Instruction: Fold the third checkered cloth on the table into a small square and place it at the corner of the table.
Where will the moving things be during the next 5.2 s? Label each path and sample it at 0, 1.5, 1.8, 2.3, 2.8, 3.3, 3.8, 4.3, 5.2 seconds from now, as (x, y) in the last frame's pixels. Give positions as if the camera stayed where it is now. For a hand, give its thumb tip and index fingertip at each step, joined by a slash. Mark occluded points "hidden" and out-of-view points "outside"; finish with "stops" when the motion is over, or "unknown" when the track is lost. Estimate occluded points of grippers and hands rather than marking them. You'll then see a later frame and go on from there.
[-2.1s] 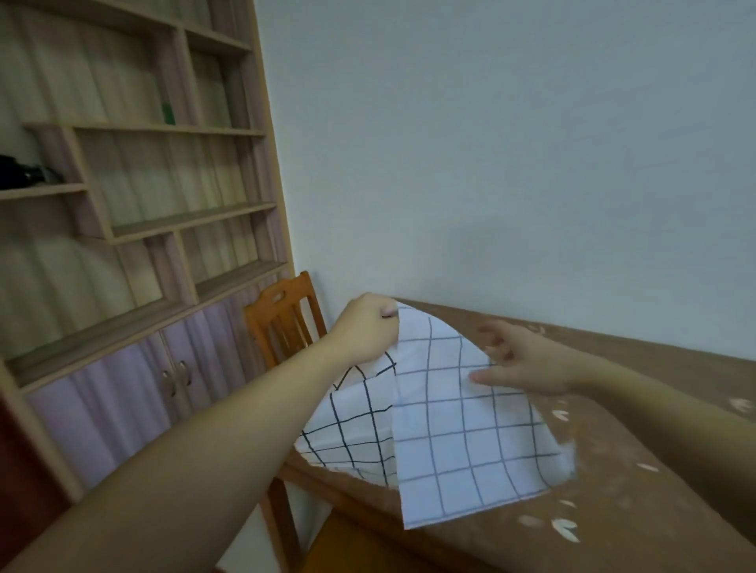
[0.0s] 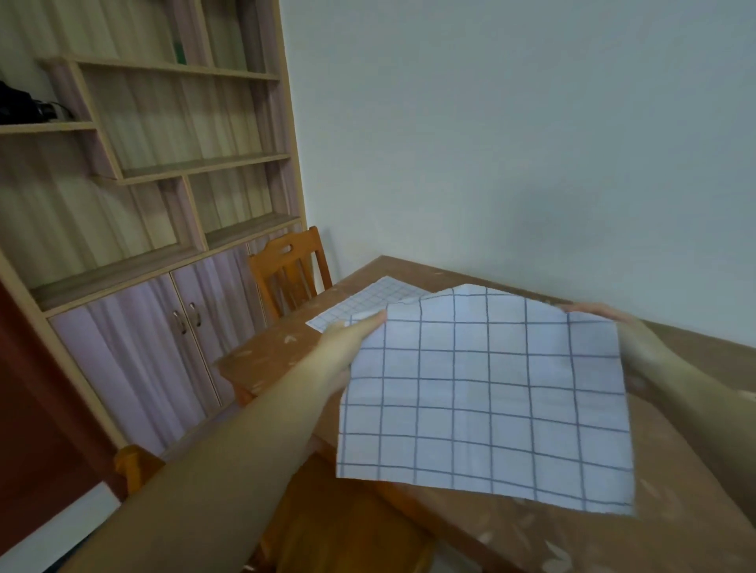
white checkered cloth: (484, 396) (366, 421) (395, 412) (386, 389) (385, 379) (392, 357) (366, 376) (408, 409) (392, 360)
left hand: (391, 315)/(387, 320) (372, 305)/(368, 307) (344, 336)/(344, 324) (308, 319)/(310, 320) (312, 287)/(315, 293) (325, 298)/(336, 295) (303, 266)/(316, 270) (330, 355)/(338, 350) (314, 301)/(320, 306)
right hand: (565, 319)/(555, 316) (361, 332)/(365, 348) (410, 311)/(396, 318) (449, 293)/(451, 311) (460, 282)/(452, 301) (479, 217)/(461, 255) (451, 300)/(440, 324) (468, 316)/(451, 322) (482, 313)/(483, 273)

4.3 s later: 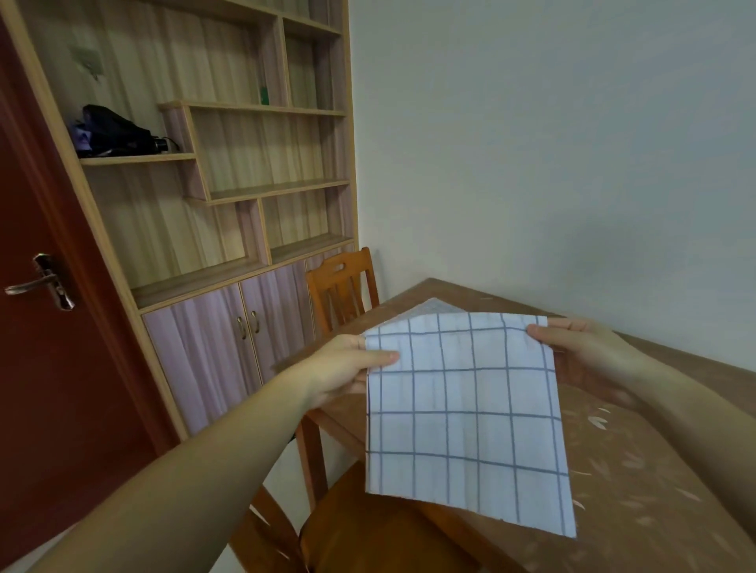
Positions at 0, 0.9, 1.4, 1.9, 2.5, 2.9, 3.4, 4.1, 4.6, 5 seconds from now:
white checkered cloth: (464, 413) (451, 368) (429, 357) (445, 406) (460, 381) (453, 387) (447, 399) (465, 354) (467, 337) (463, 365)
left hand: (395, 358)/(400, 355) (383, 309)/(388, 314) (377, 292)/(382, 302) (391, 284)/(390, 299) (407, 349)/(417, 334) (413, 366)/(419, 344) (395, 350)/(401, 342) (406, 343)/(417, 338) (442, 348)/(449, 336) (423, 352)/(443, 354)
right hand: (525, 332)/(508, 337) (539, 331)/(541, 293) (528, 350)/(528, 353) (449, 332)/(441, 351) (499, 327)/(483, 337) (488, 370)/(475, 365) (505, 370)/(491, 372) (536, 314)/(515, 317) (485, 330)/(476, 332) (492, 366)/(473, 366)

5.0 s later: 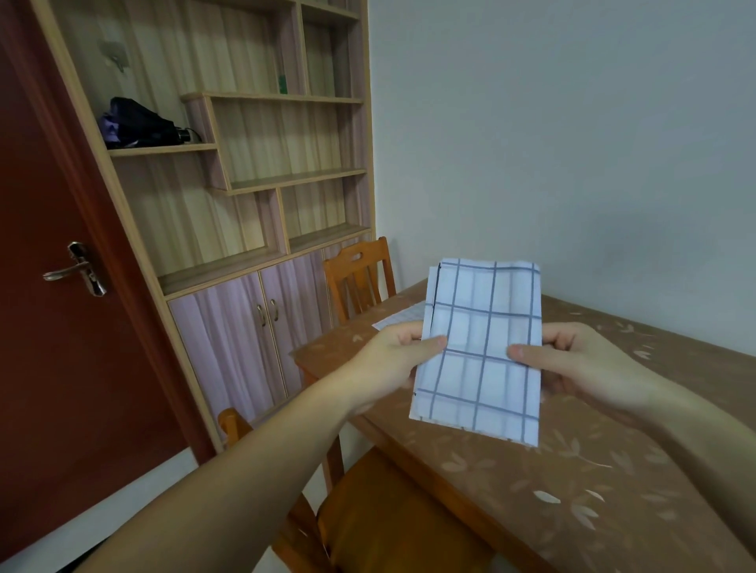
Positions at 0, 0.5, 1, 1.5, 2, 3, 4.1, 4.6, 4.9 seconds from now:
white checkered cloth: (481, 348) (477, 362) (461, 352) (476, 408) (480, 379) (447, 330) (480, 346) (473, 362) (459, 379)
left hand: (440, 335)/(460, 338) (420, 320)/(439, 315) (430, 332)/(441, 343) (452, 359)/(451, 368) (476, 416)/(488, 405) (466, 361)/(473, 354) (454, 344)/(457, 337) (437, 339)/(445, 367) (426, 355)/(429, 392)
right hand: (511, 349)/(491, 350) (513, 344)/(503, 345) (509, 343)/(486, 333) (463, 326)/(482, 368) (502, 304)/(508, 349) (482, 361)/(470, 313) (525, 334)/(497, 324) (492, 373)/(485, 357) (473, 410)/(466, 404)

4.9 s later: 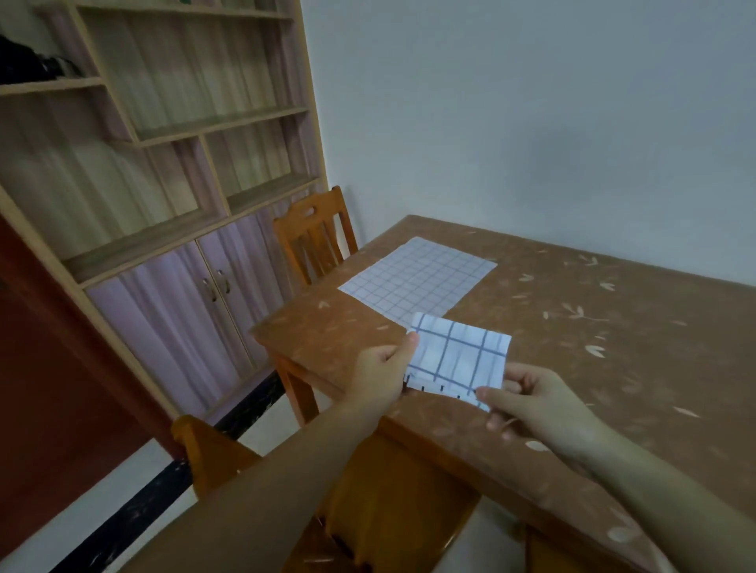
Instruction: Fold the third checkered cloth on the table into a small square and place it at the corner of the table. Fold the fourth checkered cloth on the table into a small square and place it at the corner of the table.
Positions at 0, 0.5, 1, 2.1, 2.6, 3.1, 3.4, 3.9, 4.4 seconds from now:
white checkered cloth: (457, 358) (420, 379) (421, 379) (414, 392) stops
left hand: (415, 333)/(421, 374) (383, 383)/(395, 376) (388, 375)/(391, 369) (363, 370)/(365, 357) (232, 299)/(250, 277) (258, 266)/(275, 252) (291, 253)/(306, 241) (348, 270)/(364, 260) (358, 287)/(385, 267)
right hand: (478, 394)/(469, 387) (433, 390)/(426, 398) (437, 390)/(436, 396) (419, 400)/(429, 397) (292, 320)/(325, 302) (300, 279)/(330, 268) (321, 268)/(349, 263) (360, 277)/(389, 282) (372, 283)/(404, 289)

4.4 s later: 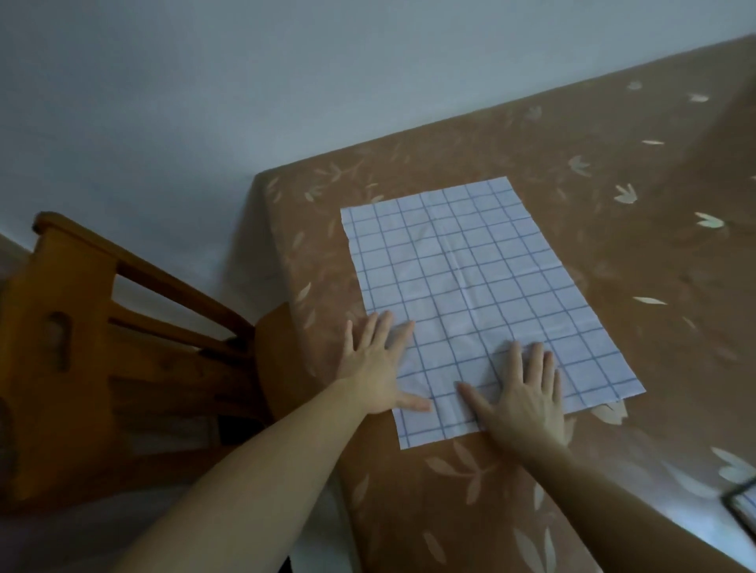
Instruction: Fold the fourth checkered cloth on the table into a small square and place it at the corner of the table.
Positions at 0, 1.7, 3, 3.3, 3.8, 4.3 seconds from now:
white checkered cloth: (467, 295) (606, 367) (430, 423) (473, 371) (453, 312) (447, 341)
left hand: (430, 402)/(410, 317) (470, 214)/(520, 219) (241, 303)/(330, 349) (286, 271)/(315, 278) (259, 185)/(280, 192) (425, 139)/(444, 186)
right hand: (461, 378)/(522, 335) (614, 275)/(599, 280) (604, 302)/(548, 311) (708, 307)/(644, 271) (750, 286)/(737, 247) (619, 291)/(613, 240)

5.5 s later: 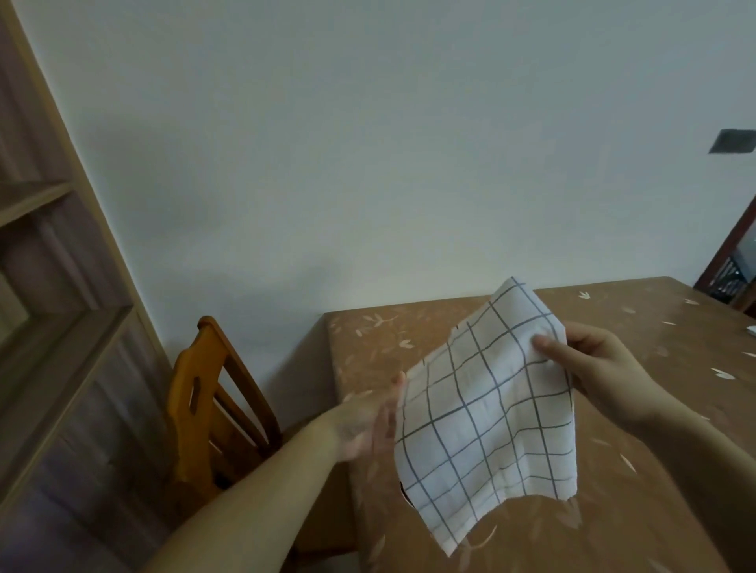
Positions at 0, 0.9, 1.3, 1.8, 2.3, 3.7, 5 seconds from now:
white checkered cloth: (490, 419) (519, 470) outside outside outside outside hidden
left hand: (414, 376)/(410, 389) (433, 439)/(436, 419) (406, 513)/(410, 505) outside outside unknown
right hand: (539, 337)/(521, 352) (591, 410)/(558, 427) (600, 454)/(567, 459) outside outside outside outside

